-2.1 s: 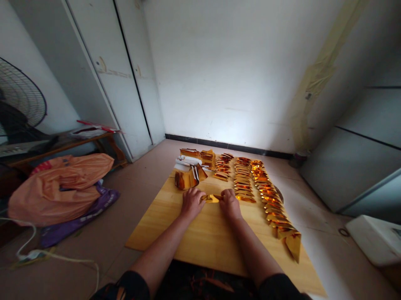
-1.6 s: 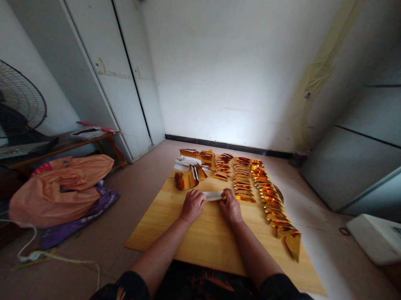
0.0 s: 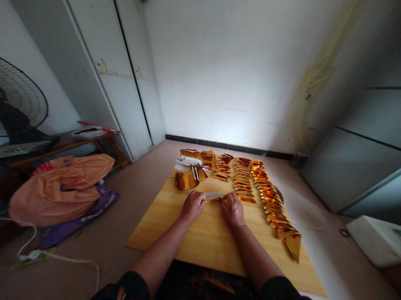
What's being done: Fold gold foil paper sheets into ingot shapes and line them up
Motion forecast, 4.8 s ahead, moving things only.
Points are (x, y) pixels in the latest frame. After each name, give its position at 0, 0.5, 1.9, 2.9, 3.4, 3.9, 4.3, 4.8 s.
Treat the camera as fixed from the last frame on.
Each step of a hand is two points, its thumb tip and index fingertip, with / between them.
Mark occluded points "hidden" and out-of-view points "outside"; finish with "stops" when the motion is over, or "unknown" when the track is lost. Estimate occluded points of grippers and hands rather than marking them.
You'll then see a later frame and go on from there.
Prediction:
left hand: (201, 200)/(205, 202) (201, 200)/(205, 204) (204, 205)/(206, 205) (201, 201)/(206, 198) (202, 202)/(206, 200) (202, 202)/(206, 203) (206, 203)/(209, 203) (205, 207)/(209, 208)
right hand: (225, 202)/(223, 201) (224, 205)/(220, 201) (219, 205)/(216, 206) (218, 202)/(215, 202) (220, 201)/(218, 202) (219, 201)/(218, 200) stops

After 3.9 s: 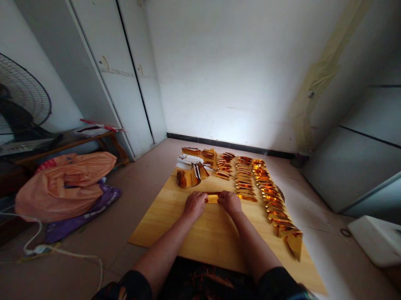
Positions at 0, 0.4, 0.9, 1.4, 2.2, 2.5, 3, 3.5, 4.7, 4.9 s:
left hand: (203, 200)/(207, 201) (207, 201)/(210, 202) (206, 205)/(210, 206) (206, 207)/(208, 209) (206, 207)/(208, 209) (207, 207)/(208, 208) (207, 207)/(208, 207) (208, 206)/(210, 207) (202, 208)/(208, 201) (202, 210)/(208, 206)
right hand: (221, 200)/(219, 198) (221, 198)/(221, 196) (221, 198)/(219, 197) (215, 201)/(221, 197) (224, 197)/(221, 197) (222, 199)/(220, 201) (222, 201)/(218, 199) (223, 205)/(220, 206) (225, 206)/(218, 205) (226, 208)/(218, 207)

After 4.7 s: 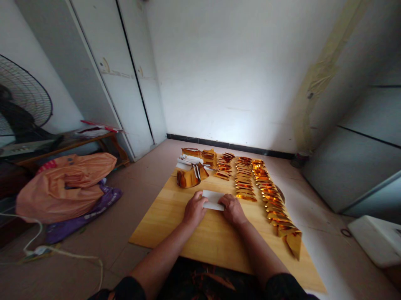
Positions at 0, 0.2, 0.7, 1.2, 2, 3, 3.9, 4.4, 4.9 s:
gold foil paper sheet with white back: (213, 200) (213, 201) (212, 204) (212, 203) (213, 203) (213, 207) stops
left hand: (202, 208)/(208, 201) (202, 210)/(208, 206) (204, 218)/(208, 209) (206, 212)/(208, 208) (211, 209)/(210, 207) (210, 212)/(210, 208) stops
right hand: (225, 206)/(218, 205) (225, 208)/(218, 207) (222, 207)/(220, 211) (220, 209)/(218, 210) (223, 201)/(223, 188) (218, 205)/(217, 206) (218, 201)/(218, 204) (218, 201)/(216, 203) (214, 204)/(213, 204)

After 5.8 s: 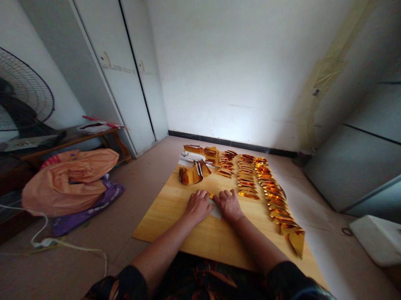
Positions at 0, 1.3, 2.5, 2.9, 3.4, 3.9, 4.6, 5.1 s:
left hand: (212, 206)/(211, 196) (214, 205)/(216, 196) (212, 206)/(216, 206) (213, 206)/(215, 205) stops
right hand: (217, 201)/(214, 199) (224, 207)/(220, 205) (223, 205)/(220, 204) (223, 206)/(221, 205) (223, 204)/(219, 201) (226, 202)/(221, 202) (235, 205)/(227, 199) (230, 210)/(223, 205)

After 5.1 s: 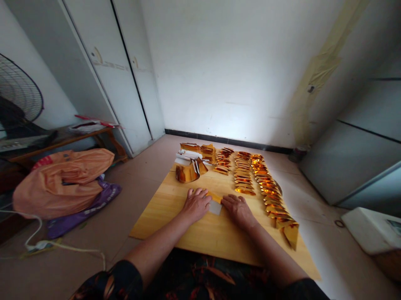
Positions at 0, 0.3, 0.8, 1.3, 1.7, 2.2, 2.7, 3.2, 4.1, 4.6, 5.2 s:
gold foil paper sheet with white back: (214, 204) (213, 204) (213, 202) (212, 203) (213, 202) (213, 201) (214, 201) (213, 200) (209, 197) stops
left hand: (209, 203)/(211, 201) (210, 208)/(211, 200) (211, 208)/(212, 200) (211, 209)/(212, 198) (209, 203)/(211, 200) (210, 201)/(211, 200) (210, 204)/(211, 199) (210, 204)/(211, 200) (203, 211)/(212, 209) (201, 214)/(211, 208) (199, 215)/(210, 209)
right hand: (226, 206)/(220, 202) (218, 212)/(215, 208) (218, 206)/(216, 206) (218, 206)/(217, 208) (217, 202)/(218, 204) (217, 202)/(218, 204) (219, 203)/(218, 202) (217, 203)/(218, 201) (216, 212)/(212, 210) (216, 211)/(212, 209) (213, 212)/(208, 205)

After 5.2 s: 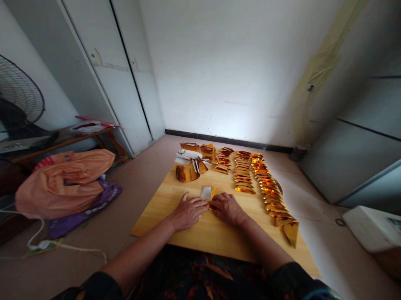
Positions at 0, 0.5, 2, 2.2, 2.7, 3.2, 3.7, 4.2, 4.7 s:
left hand: (199, 214)/(210, 208) (208, 209)/(211, 208) stops
right hand: (213, 211)/(208, 204) (215, 210)/(210, 205) (217, 210)/(213, 209) (215, 208)/(212, 207) (222, 202)/(219, 202) (220, 215)/(216, 205) (220, 213)/(215, 198) (220, 206)/(215, 198) (218, 218)/(212, 210)

